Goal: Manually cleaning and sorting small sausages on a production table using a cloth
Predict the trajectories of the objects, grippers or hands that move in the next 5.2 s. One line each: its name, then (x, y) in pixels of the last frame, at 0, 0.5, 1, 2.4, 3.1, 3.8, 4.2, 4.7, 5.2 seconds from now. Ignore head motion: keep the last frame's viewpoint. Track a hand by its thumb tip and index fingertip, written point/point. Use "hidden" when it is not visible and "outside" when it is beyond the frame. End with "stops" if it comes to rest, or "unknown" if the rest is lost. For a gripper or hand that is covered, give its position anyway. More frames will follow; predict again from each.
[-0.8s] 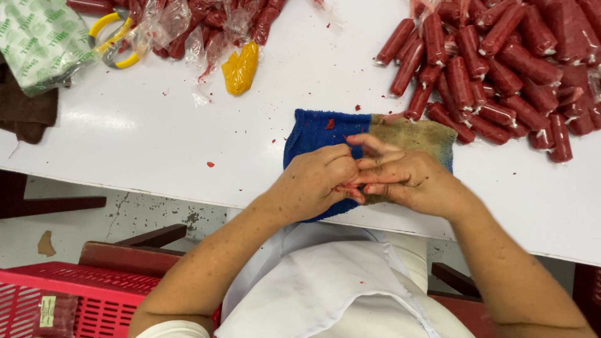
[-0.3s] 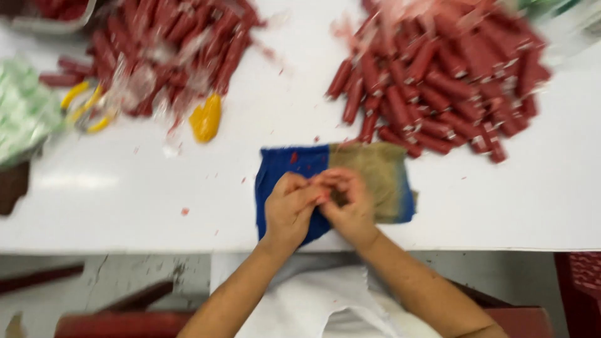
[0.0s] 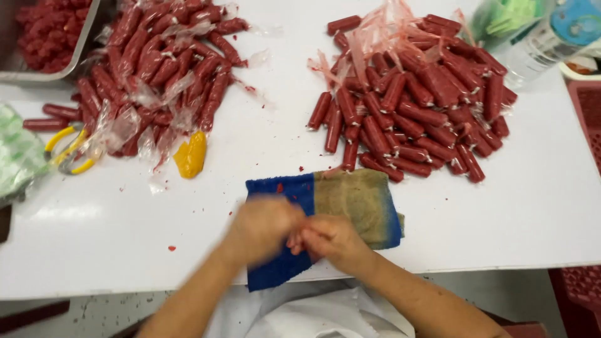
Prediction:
red sausage in plastic casing: hidden (207, 62) (256, 156) (265, 249) (211, 185) (131, 153) (238, 204) (298, 219) (273, 227)
left hand: (300, 221)/(303, 225) (223, 90)/(214, 75) (240, 162)/(222, 154) (280, 254)/(274, 246) (179, 237)/(194, 209) (116, 153)/(119, 145) (212, 206)/(219, 197) (276, 280)/(281, 278) (302, 239)/(303, 245)
right hand: (308, 234)/(299, 233) (433, 60)/(449, 27) (287, 166)/(267, 175) (275, 236)/(267, 243) (195, 180)/(203, 175) (146, 150)/(141, 161) (245, 206)/(245, 212) (281, 265)/(277, 265) (293, 227)/(295, 227)

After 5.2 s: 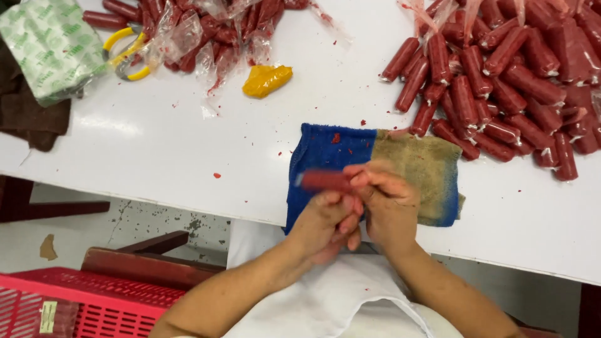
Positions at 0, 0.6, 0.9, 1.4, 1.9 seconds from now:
red sausage in plastic casing: (329, 180) (353, 193) (350, 200) (357, 170) (360, 186)
left hand: (355, 199)/(356, 205) (351, 206)/(346, 197) (356, 206)/(335, 194) (354, 176)/(357, 159) (346, 173)/(348, 180)
right hand: (353, 184)/(353, 185) (360, 193)/(353, 203) (356, 204)/(339, 194) (343, 176)/(360, 151) (336, 173)/(328, 172)

